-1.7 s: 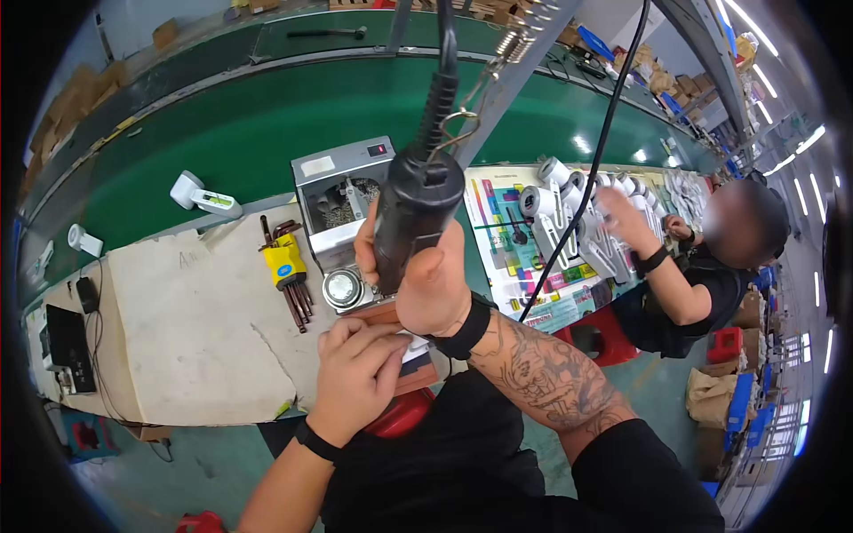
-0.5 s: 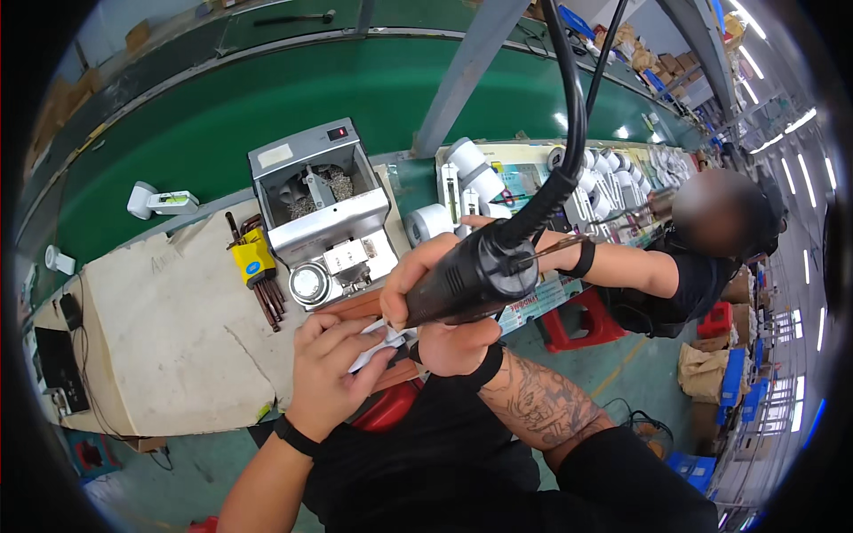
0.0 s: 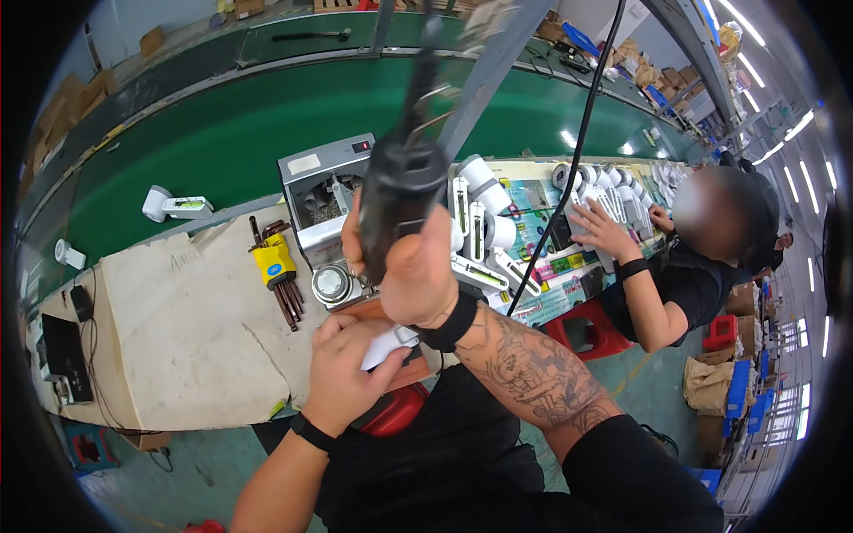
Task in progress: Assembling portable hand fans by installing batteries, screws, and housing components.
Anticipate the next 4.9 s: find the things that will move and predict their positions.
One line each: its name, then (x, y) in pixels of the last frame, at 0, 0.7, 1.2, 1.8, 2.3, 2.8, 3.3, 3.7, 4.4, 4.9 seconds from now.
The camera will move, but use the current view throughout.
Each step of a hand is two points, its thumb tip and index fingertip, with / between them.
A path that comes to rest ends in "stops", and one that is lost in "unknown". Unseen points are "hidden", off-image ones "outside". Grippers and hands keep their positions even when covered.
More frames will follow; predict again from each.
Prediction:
black electric screwdriver: (397, 200) (514, 287) (388, 305) (498, 267) (644, 333) (664, 325) (704, 302) (699, 304) (575, 329) (625, 321)
white portable hand fan: (395, 342) (396, 341) (384, 350) (370, 360) (188, 249) (220, 142) stops
white portable hand fan: (445, 249) (445, 249) (445, 249) (445, 249) (445, 249) (445, 249) (431, 251) (418, 285) (438, 348) (558, 383)
left hand: (407, 356)/(394, 334) (402, 359)/(391, 330) (379, 363)/(369, 338) (382, 379)/(367, 348) (169, 284)/(199, 261) (192, 191)/(195, 185) (475, 283)/(466, 266) (473, 297)/(456, 300) (442, 398)/(430, 359) (544, 441)/(524, 426)
right hand: (426, 263)/(365, 207) (569, 346)/(452, 289) (439, 341)/(382, 302) (517, 371)/(535, 238) (662, 360)/(584, 319) (652, 328)/(610, 320) (709, 347)/(641, 287) (705, 351)/(637, 287) (488, 390)/(493, 308) (531, 413)/(508, 380)

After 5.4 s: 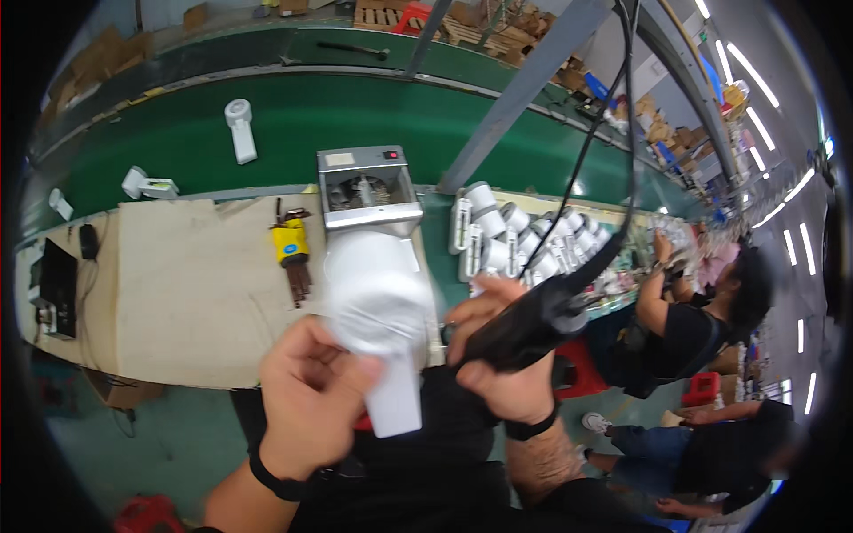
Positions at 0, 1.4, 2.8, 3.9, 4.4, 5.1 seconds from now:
black electric screwdriver: (522, 330) (414, 210) stops
white portable hand fan: (382, 333) (196, 346) (224, 357) (214, 417) (275, 344) (325, 353)
left hand: (371, 351)/(360, 331) (204, 370)/(245, 328) (258, 401)/(272, 353) (222, 454)/(255, 400) (281, 363)/(308, 356) (326, 380)/(316, 367)
right hand: (462, 364)/(488, 284) (268, 415)/(242, 356) (315, 424)/(302, 391) (283, 451)/(283, 423) (321, 399)/(310, 375) (390, 273)/(416, 189)

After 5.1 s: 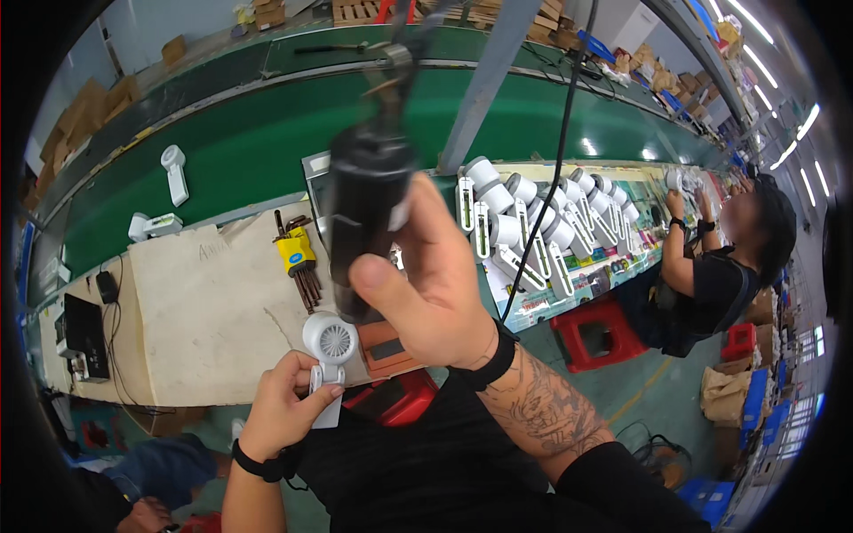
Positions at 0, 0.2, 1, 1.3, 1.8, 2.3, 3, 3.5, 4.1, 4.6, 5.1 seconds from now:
black electric screwdriver: (365, 213) (456, 181) (500, 298) (478, 318) (490, 314) (603, 258) (435, 191) (445, 213) (478, 243) (454, 240) (415, 195)
white portable hand fan: (329, 362) (353, 354) (426, 317) (445, 336) (441, 342) (408, 318) (386, 322) (390, 316) (395, 316) (394, 318) (386, 319)
left hand: (337, 387)/(327, 375) (350, 372)/(350, 360) (424, 356)/(400, 333) (441, 352)/(424, 332) (447, 371)/(437, 344) (390, 329)/(394, 329) (400, 324)/(375, 320) (393, 318)/(371, 319) (398, 320)/(372, 322) stops
right hand: (345, 284)/(365, 190) (487, 255)/(416, 178) (454, 347)/(454, 297) (466, 359)/(476, 301) (468, 358)/(474, 303) (559, 299)/(517, 148) (374, 197)/(386, 198) (383, 226)/(402, 205) (411, 259)/(430, 247) (390, 262)/(411, 239) (352, 221)/(371, 210)

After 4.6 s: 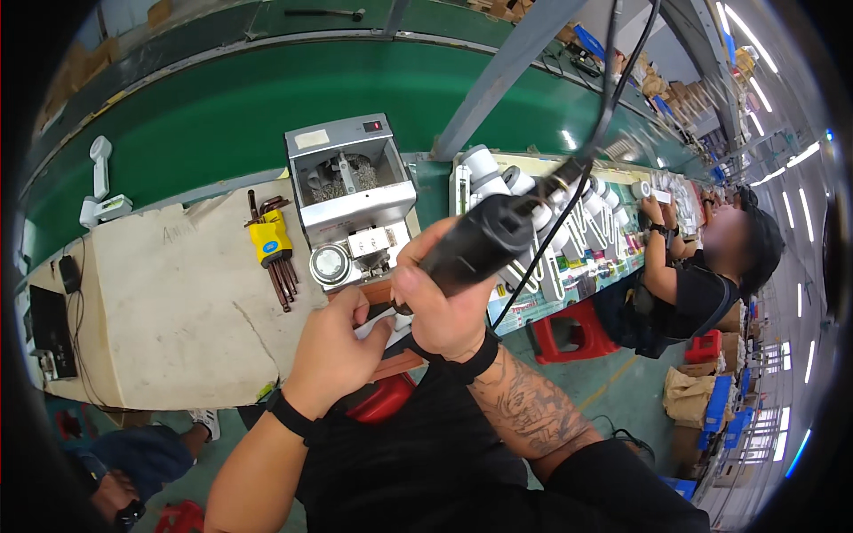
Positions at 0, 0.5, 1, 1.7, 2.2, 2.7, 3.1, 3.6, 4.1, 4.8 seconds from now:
black electric screwdriver: (473, 249) (433, 193) (538, 291) (515, 306) (616, 294) (639, 330) (604, 331) (550, 363) (592, 374) (649, 323)
white portable hand fan: (386, 324) (378, 324) (406, 315) (404, 318) (394, 315) (262, 335) (307, 396) (390, 405) (471, 439) (319, 372)
left hand: (393, 325)/(364, 327) (394, 323)/(366, 324) (391, 327)/(361, 330) (396, 328)/(364, 328) (383, 325)/(370, 322) (247, 370)/(310, 364) (288, 390)/(255, 388) (364, 411)/(338, 369) (429, 454)/(424, 430) (351, 405)/(347, 361)
right hand: (402, 274)/(424, 244) (358, 221)/(380, 206) (502, 335)/(497, 271) (469, 336)/(472, 287) (555, 365)/(561, 244) (599, 371)/(595, 302) (570, 367)/(573, 308) (474, 454)/(503, 291) (539, 493)/(507, 366) (715, 336)/(601, 253)

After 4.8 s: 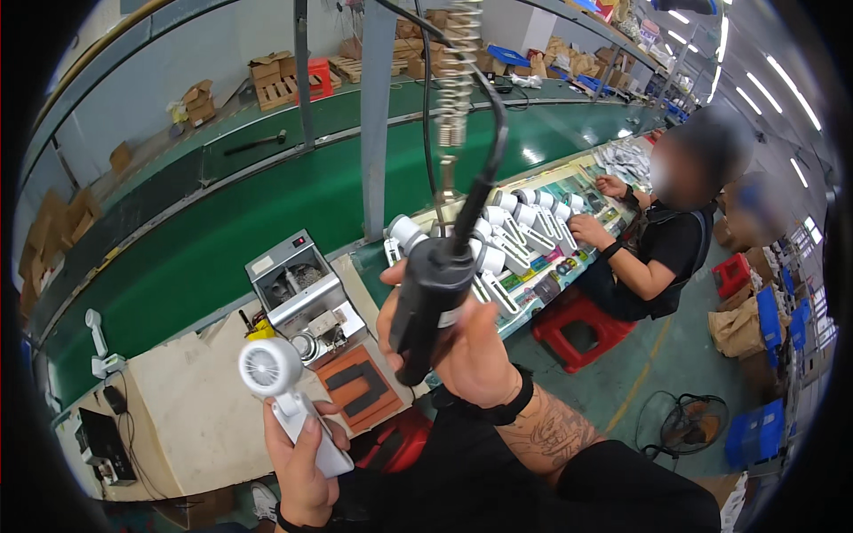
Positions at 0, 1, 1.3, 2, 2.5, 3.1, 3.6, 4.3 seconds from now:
black electric screwdriver: (426, 306) (376, 296) (371, 295) (474, 347) (448, 336) (356, 343) (368, 342) (449, 299)
white portable hand fan: (287, 397) (288, 379) (295, 379) (387, 386) (377, 375) (363, 360) (355, 360) (319, 362)
left hand: (306, 412)/(308, 392) (371, 420)/(315, 356) (378, 422)/(320, 354) (385, 407)/(401, 401) (377, 393)/(395, 390) (369, 380)/(381, 377) (371, 380)/(364, 372) (337, 389)/(304, 373)
right hand: (486, 293)/(392, 276) (373, 214)/(339, 284) (355, 236)/(339, 296) (618, 405)/(463, 262) (561, 409)/(487, 205) (366, 416)/(390, 279) (369, 364)/(401, 294) (488, 325)/(493, 178)

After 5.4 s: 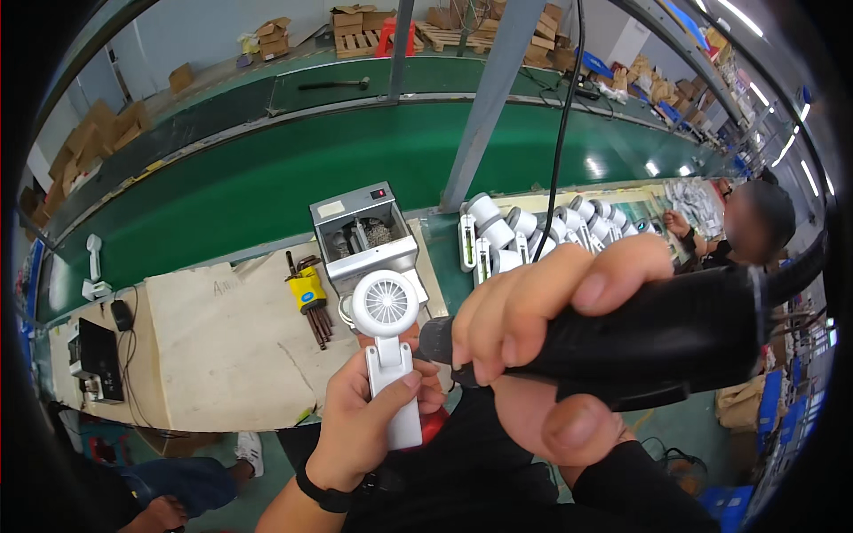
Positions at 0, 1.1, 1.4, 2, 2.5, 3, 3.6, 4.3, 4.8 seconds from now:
black electric screwdriver: (613, 340) (557, 357) (545, 340) (560, 335) (580, 245) (521, 218) (406, 294) (488, 302) (496, 300)
white portable hand fan: (388, 346) (391, 359) (367, 358) (247, 380) (250, 295) (240, 188) stops
left hand: (416, 377)/(417, 354) (423, 393)/(422, 368) (382, 380)/(390, 361) (231, 403)/(277, 412) (263, 293)/(271, 296) (277, 241)/(299, 235) (333, 401)/(429, 453) (395, 461)/(394, 406) (441, 418)/(375, 400)
right hand: (581, 461)/(601, 269) (517, 425)/(553, 322) (479, 440)/(530, 271) (537, 375)/(580, 259) (621, 246)/(565, 162) (552, 139)/(485, 149) (312, 90)/(370, 155) (528, 265)/(440, 287) (580, 210)/(488, 270)

